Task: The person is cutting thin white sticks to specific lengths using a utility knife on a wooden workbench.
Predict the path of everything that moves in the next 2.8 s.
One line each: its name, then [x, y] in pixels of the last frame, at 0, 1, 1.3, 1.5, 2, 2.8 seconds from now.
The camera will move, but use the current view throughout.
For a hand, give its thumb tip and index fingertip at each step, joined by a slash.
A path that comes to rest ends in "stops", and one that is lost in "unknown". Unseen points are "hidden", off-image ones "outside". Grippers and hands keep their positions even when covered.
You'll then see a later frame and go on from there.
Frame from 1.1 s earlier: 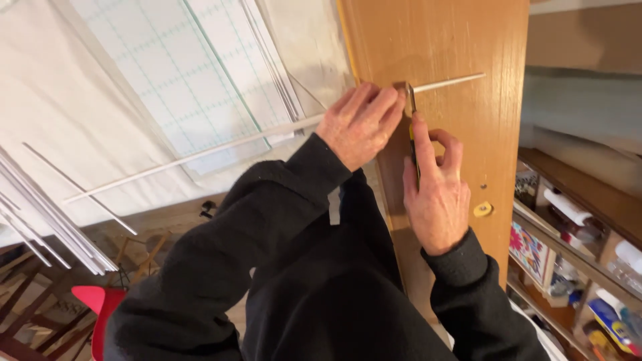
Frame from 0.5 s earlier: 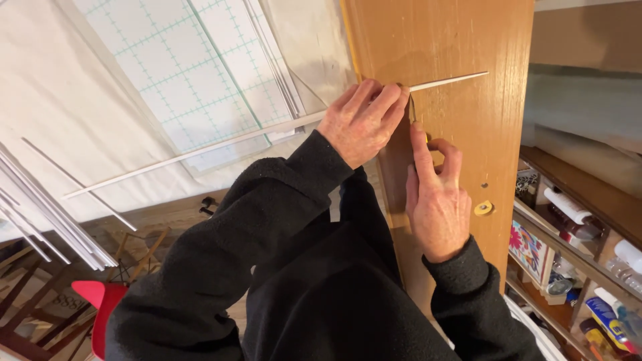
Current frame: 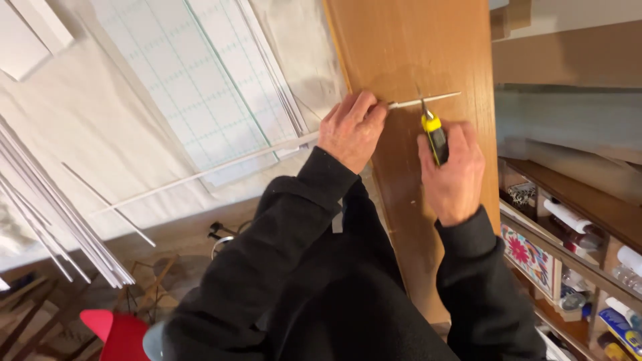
yellow and black utility knife: [434, 135] [468, 184] [449, 189] [430, 187] [257, 271] [178, 208]
long thin white stick: [246, 157] [271, 119] [287, 76] [270, 64] [62, 167] [154, 169]
short thin white stick: [313, 137] [158, 189] [175, 173] [141, 208] [152, 272] [161, 328]
small white stick piece: [425, 99] [430, 182] [412, 191] [394, 192] [250, 277] hidden
left hand: [380, 113]/[382, 110] [205, 157]/[196, 150] [214, 148]/[209, 143] [172, 175]/[164, 170] [8, 233]/[3, 231] [150, 319]/[152, 309]
right hand: [423, 137]/[438, 123] [431, 190]/[451, 193] [417, 198]/[438, 195] [399, 201]/[419, 193] [253, 279]/[254, 262] [184, 217]/[184, 209]

